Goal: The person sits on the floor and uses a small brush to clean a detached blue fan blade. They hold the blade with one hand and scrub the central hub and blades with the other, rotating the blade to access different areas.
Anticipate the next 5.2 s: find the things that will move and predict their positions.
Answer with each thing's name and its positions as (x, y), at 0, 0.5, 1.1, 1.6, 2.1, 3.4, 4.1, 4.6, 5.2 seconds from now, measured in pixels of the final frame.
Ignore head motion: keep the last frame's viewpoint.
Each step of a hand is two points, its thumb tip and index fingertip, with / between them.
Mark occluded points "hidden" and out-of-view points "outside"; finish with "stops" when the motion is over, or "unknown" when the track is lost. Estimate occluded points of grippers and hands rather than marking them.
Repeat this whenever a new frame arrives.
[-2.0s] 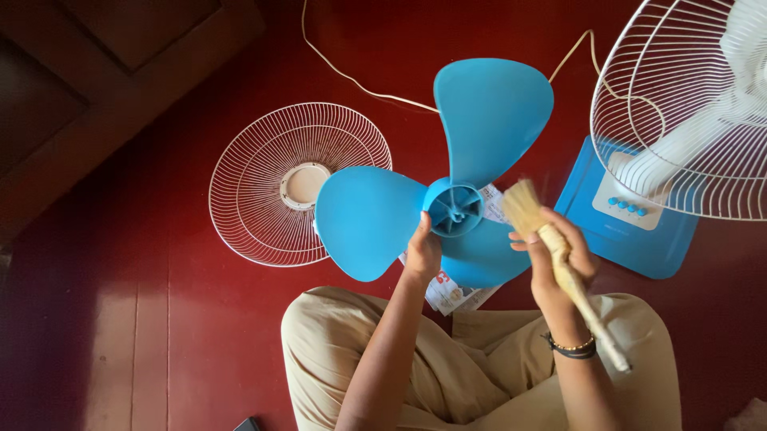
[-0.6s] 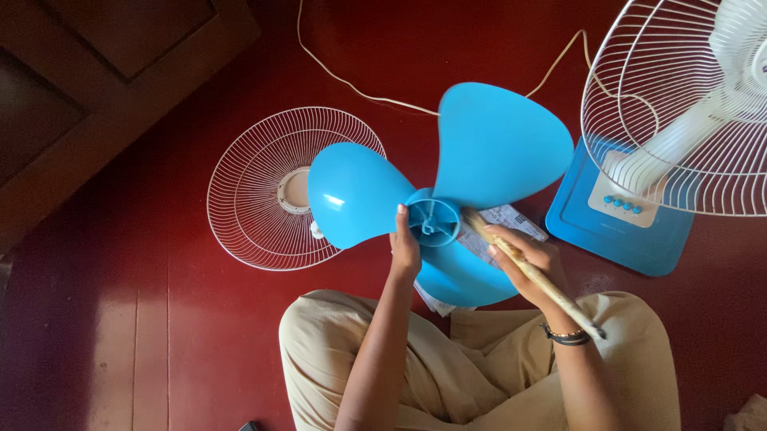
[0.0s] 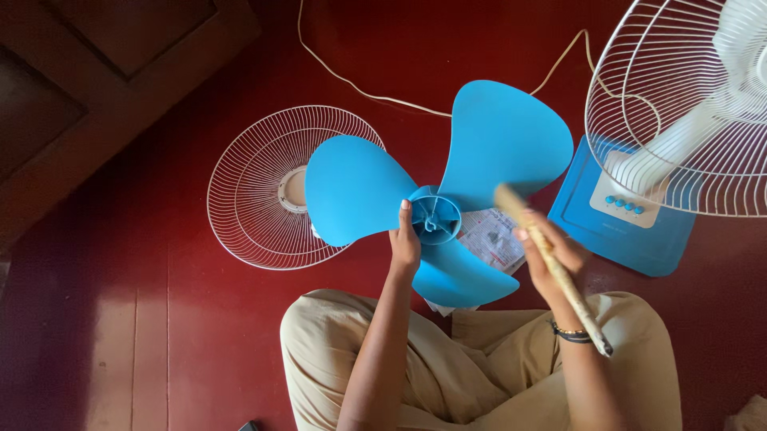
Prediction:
blue three-bladed fan propeller: (434, 218) (437, 220) (442, 222) (448, 224) (449, 228) (455, 240) (455, 240) (451, 234) (439, 218)
wooden-handled paintbrush: (548, 259) (507, 272) (538, 265) (581, 249) (540, 271) (619, 241) (632, 247) (617, 241) (580, 255)
left hand: (404, 202)/(418, 204) (412, 206)/(418, 203) (419, 206)/(424, 211) (429, 208)/(431, 209) (437, 214)/(436, 211) (446, 227)/(442, 222) (443, 225)/(441, 221) (434, 221)/(434, 218) (412, 206)/(421, 204)
right hand: (525, 233)/(529, 215) (483, 256)/(486, 239) (508, 239)/(508, 218) (558, 222)/(568, 203) (499, 254)/(495, 230) (589, 217)/(597, 194) (610, 213)/(621, 193) (578, 220)/(574, 200) (548, 227)/(534, 217)

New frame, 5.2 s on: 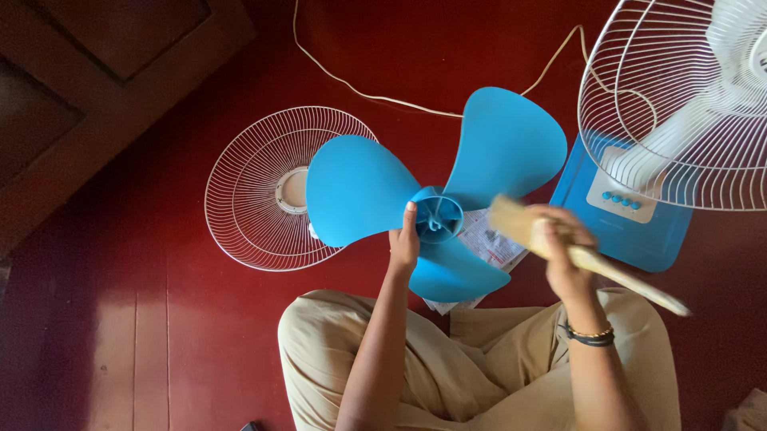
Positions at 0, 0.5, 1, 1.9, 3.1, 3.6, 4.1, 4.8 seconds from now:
blue three-bladed fan propeller: (436, 217) (437, 210) (427, 214) (454, 222) (440, 218) (446, 226) (462, 226) (465, 212)
wooden-handled paintbrush: (578, 253) (570, 253) (581, 246) (586, 250) (559, 284) (556, 284) (567, 268) (597, 263)
left hand: (409, 205)/(418, 203) (404, 200)/(421, 197) (394, 201)/(426, 201) (436, 207)/(448, 221) (405, 211)/(432, 206) (421, 223)/(421, 202) (489, 265)/(495, 214) (467, 203)/(468, 203)
right hand: (546, 226)/(531, 215) (538, 229)/(528, 218) (559, 218)/(556, 190) (564, 221)/(561, 206) (534, 268)/(526, 269) (535, 266)/(531, 262) (552, 254)/(548, 250) (626, 251)/(575, 224)

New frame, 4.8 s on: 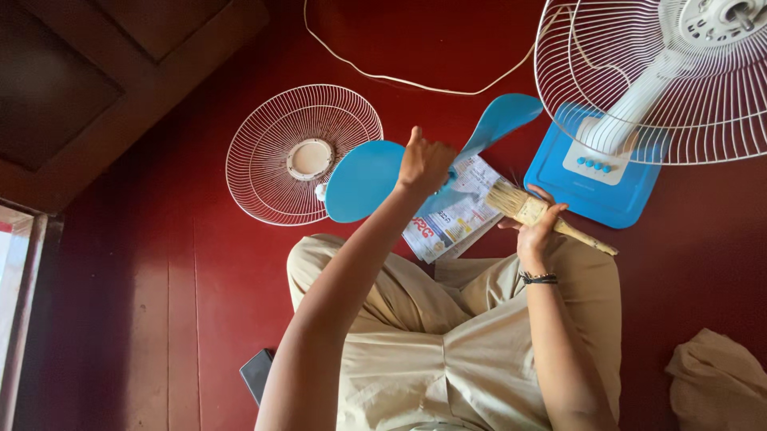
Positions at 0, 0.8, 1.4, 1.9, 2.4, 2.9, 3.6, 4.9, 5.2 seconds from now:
blue three-bladed fan propeller: (439, 175) (423, 176) (433, 172) (425, 169) (424, 167) (433, 177) (430, 175) (424, 170) (421, 171)
wooden-handled paintbrush: (548, 218) (489, 214) (501, 197) (532, 172) (493, 181) (530, 176) (526, 165) (492, 179) (540, 166)
left hand: (440, 167)/(441, 167) (429, 181)/(421, 169) (441, 188)/(428, 173) (446, 184)/(426, 167) (442, 182)/(424, 162) (448, 195)/(436, 178) (448, 190)/(433, 175) (437, 187)/(423, 176) (439, 186)/(417, 174)
right hand: (568, 205)/(533, 188) (460, 194)/(452, 181) (478, 180)/(470, 164) (514, 150)/(523, 131) (473, 166)/(471, 150) (510, 150)/(518, 133) (514, 151)/(516, 134) (474, 158)/(480, 138) (523, 143)/(539, 122)

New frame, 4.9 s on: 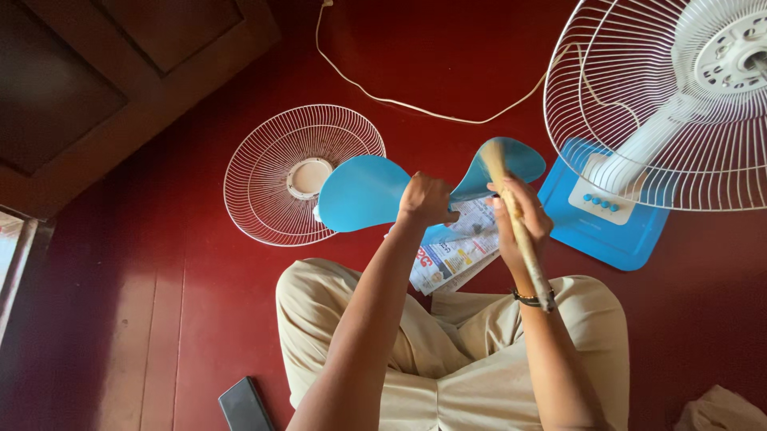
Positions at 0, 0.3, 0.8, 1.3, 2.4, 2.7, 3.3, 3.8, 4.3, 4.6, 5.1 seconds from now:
wooden-handled paintbrush: (518, 223) (570, 214) (504, 221) (522, 239) (480, 236) (507, 234) (507, 231) (506, 231) (554, 225) (514, 233) (548, 228)
right hand: (499, 199)/(508, 179) (552, 188)/(571, 169) (494, 206)/(491, 182) (494, 218)/(492, 199) (462, 229)/(456, 213) (478, 228)/(474, 211) (478, 225)/(475, 211) (478, 220)/(477, 206) (531, 200)/(536, 186) (488, 216)/(489, 200) (527, 203)/(535, 185)

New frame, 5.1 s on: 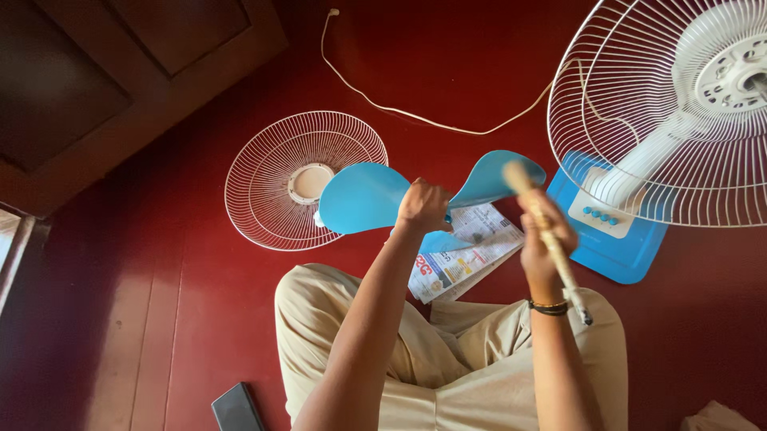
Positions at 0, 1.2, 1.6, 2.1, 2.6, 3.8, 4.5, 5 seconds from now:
wooden-handled paintbrush: (546, 236) (537, 235) (541, 231) (539, 232) (521, 245) (553, 233) (544, 237) (525, 236)
right hand: (526, 211)/(534, 193) (517, 206)/(529, 188) (532, 204)/(545, 188) (522, 205)/(532, 187) (496, 224)/(490, 205) (535, 207)/(550, 190) (526, 212)/(533, 198) (502, 218)/(502, 205)

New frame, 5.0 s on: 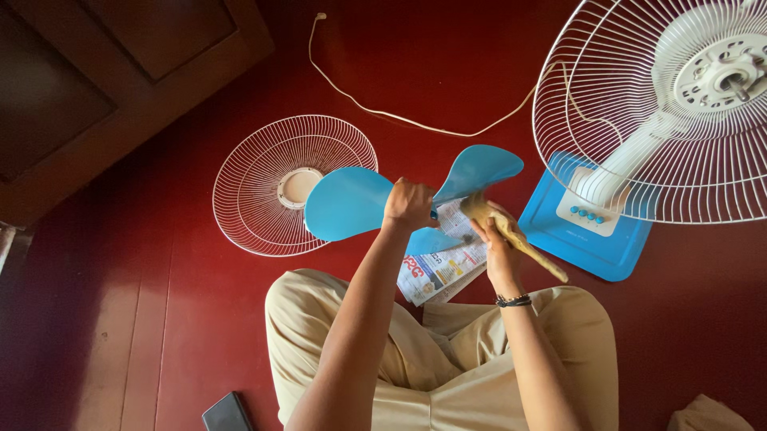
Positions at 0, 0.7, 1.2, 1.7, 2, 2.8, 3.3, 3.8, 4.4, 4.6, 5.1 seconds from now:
blue three-bladed fan propeller: (423, 207) (439, 213) (438, 212) (445, 215) (440, 213) (440, 215) (438, 214) (440, 217) (433, 213) (420, 212) (413, 222)
wooden-handled paintbrush: (513, 236) (523, 243) (498, 246) (519, 246) (492, 247) (550, 241) (533, 240) (554, 239) (573, 243) (562, 240) (543, 242)
left hand: (438, 231)/(426, 197) (446, 238)/(440, 215) (450, 236)/(445, 209) (450, 237)/(442, 219) (447, 234)/(443, 214) (447, 240)/(439, 218) (445, 241)/(439, 216) (447, 240)/(441, 221) (442, 238)/(434, 214) (436, 235)/(428, 208) (431, 225)/(409, 204)
right hand: (490, 218)/(490, 206) (502, 217)/(516, 200) (474, 226)/(475, 208) (497, 216)/(506, 198) (469, 229)/(471, 210) (532, 208)/(548, 201) (496, 223)/(497, 203) (532, 207)/(545, 190) (554, 212)/(566, 199) (549, 213)/(558, 201) (532, 214)/(544, 198)

